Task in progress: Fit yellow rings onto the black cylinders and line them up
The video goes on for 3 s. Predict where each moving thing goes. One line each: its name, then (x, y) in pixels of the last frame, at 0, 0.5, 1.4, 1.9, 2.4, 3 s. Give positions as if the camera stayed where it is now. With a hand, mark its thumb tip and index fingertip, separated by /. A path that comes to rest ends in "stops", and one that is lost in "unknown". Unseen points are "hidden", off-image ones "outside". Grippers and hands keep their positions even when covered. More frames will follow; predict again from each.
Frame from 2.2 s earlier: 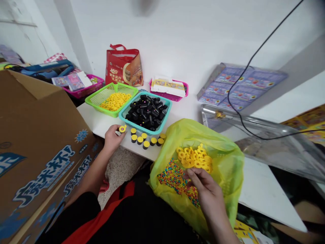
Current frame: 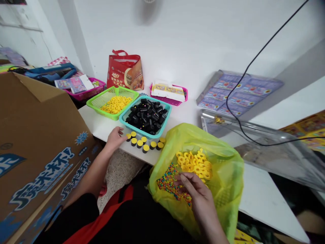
left hand: (128, 136)/(125, 130) (137, 122)/(135, 118) (173, 155)/(167, 162) (174, 159)/(170, 163) (192, 186)/(190, 177) (194, 189)/(187, 179)
right hand: (181, 175)/(180, 177) (216, 184)/(215, 186) (183, 176)/(180, 174) (176, 183)/(178, 174) (199, 185)/(199, 181) (204, 181)/(201, 181)

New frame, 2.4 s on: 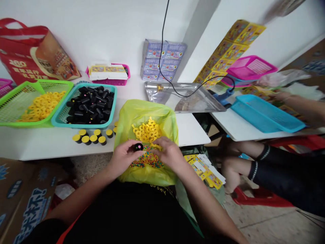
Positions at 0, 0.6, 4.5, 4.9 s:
black cylinder: (137, 147) (138, 148) (142, 152) (145, 153)
right hand: (154, 148)/(153, 144) (157, 142)/(156, 143) (140, 141)/(147, 148) (146, 141)/(147, 147)

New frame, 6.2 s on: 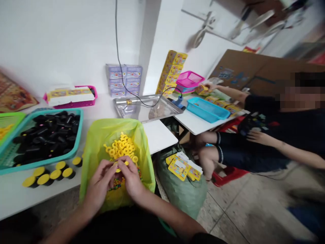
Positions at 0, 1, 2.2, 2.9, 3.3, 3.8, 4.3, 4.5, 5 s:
black cylinder: (117, 173) (116, 176) (16, 188) (18, 186) stops
yellow ring: (118, 169) (117, 171) (12, 185) (15, 184) stops
black cylinder: hidden hidden hidden hidden (98, 153) (109, 165) (118, 176) (117, 175) (111, 172)
left hand: (117, 165)/(115, 169) (115, 168)/(111, 173) (22, 183)/(14, 178) (56, 142)/(55, 137) (94, 158)/(87, 155) (106, 168)/(102, 171) (107, 169)/(105, 173) (112, 173)/(112, 170) (115, 169)/(114, 168)
right hand: (119, 161)/(120, 165) (115, 171)/(115, 164) (115, 170)/(118, 170) (124, 160)/(127, 161) (113, 161)/(114, 157) (133, 170)/(129, 170) (116, 184)/(116, 175) (114, 185)/(118, 173) (136, 160)/(135, 160)

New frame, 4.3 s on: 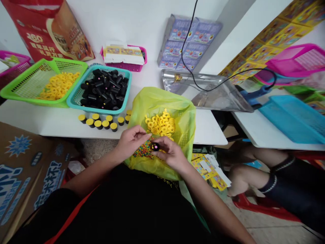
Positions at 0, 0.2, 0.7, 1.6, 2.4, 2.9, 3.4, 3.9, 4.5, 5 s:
black cylinder: (155, 146) (157, 145) (153, 141) (153, 139) (155, 141) (157, 142) (161, 143) (163, 145) (162, 144) (159, 137)
yellow ring: hidden hidden hidden hidden hidden (161, 140) (163, 140) (167, 142) (164, 142) (161, 133)
left hand: (150, 136)/(146, 138) (154, 142)/(153, 139) (159, 140)/(154, 138) (159, 143)/(153, 140) unknown
right hand: (152, 152)/(153, 144) (153, 153)/(157, 144) (173, 140)/(170, 139) (169, 142)/(166, 141) (154, 137)/(152, 139) (153, 132)/(151, 139) (155, 131)/(158, 137) (162, 134)/(164, 139) (161, 132)/(162, 137) (164, 131)/(160, 134)

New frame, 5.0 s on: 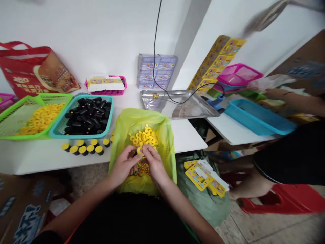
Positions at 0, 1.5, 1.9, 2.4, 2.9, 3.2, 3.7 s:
black cylinder: (140, 155) (58, 154) (64, 150) stops
yellow ring: (140, 150) (56, 150) (61, 148) stops
black cylinder: hidden hidden hidden hidden (117, 137) (147, 160) (136, 167)
left hand: (143, 154)/(140, 154) (61, 148)/(59, 151) (61, 143)/(58, 144) (94, 130)/(93, 127) (119, 140)/(117, 138) (143, 161)/(138, 158) (132, 151)/(131, 155)
right hand: (143, 148)/(142, 151) (134, 162)/(136, 161) (145, 155)/(149, 154) (140, 157)/(142, 160) (137, 159)/(136, 151) (147, 164)/(141, 156) (138, 170)/(132, 167)

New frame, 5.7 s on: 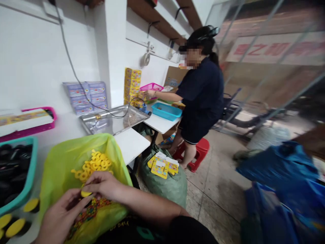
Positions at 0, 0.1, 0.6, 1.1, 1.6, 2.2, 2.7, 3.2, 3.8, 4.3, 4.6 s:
black cylinder: (85, 197) (84, 197) (85, 193) (85, 199) (71, 199) (85, 198) (3, 238) (43, 221) (33, 226) stops
yellow ring: (86, 192) (86, 192) (86, 188) (84, 196) (70, 193) (86, 197) (4, 232) (41, 216) (31, 223) stops
left hand: (89, 195)/(86, 195) (91, 196)/(87, 194) (89, 193)/(85, 192) (80, 190)/(83, 199) (67, 189)/(73, 197) (83, 192)/(85, 199) (5, 230)/(11, 234) (40, 218)/(38, 223) (20, 219)/(22, 221) (6, 191)/(3, 188) (50, 199)/(53, 196)
right hand: (76, 192)/(86, 188) (77, 192)/(87, 189) (85, 186)/(88, 187) (82, 190)/(87, 188) (82, 194)/(78, 188) (83, 195)/(88, 188) (80, 197)/(85, 194) (86, 195)/(93, 193) (87, 190)/(93, 189) (82, 196)/(91, 192) (72, 201)/(77, 187)

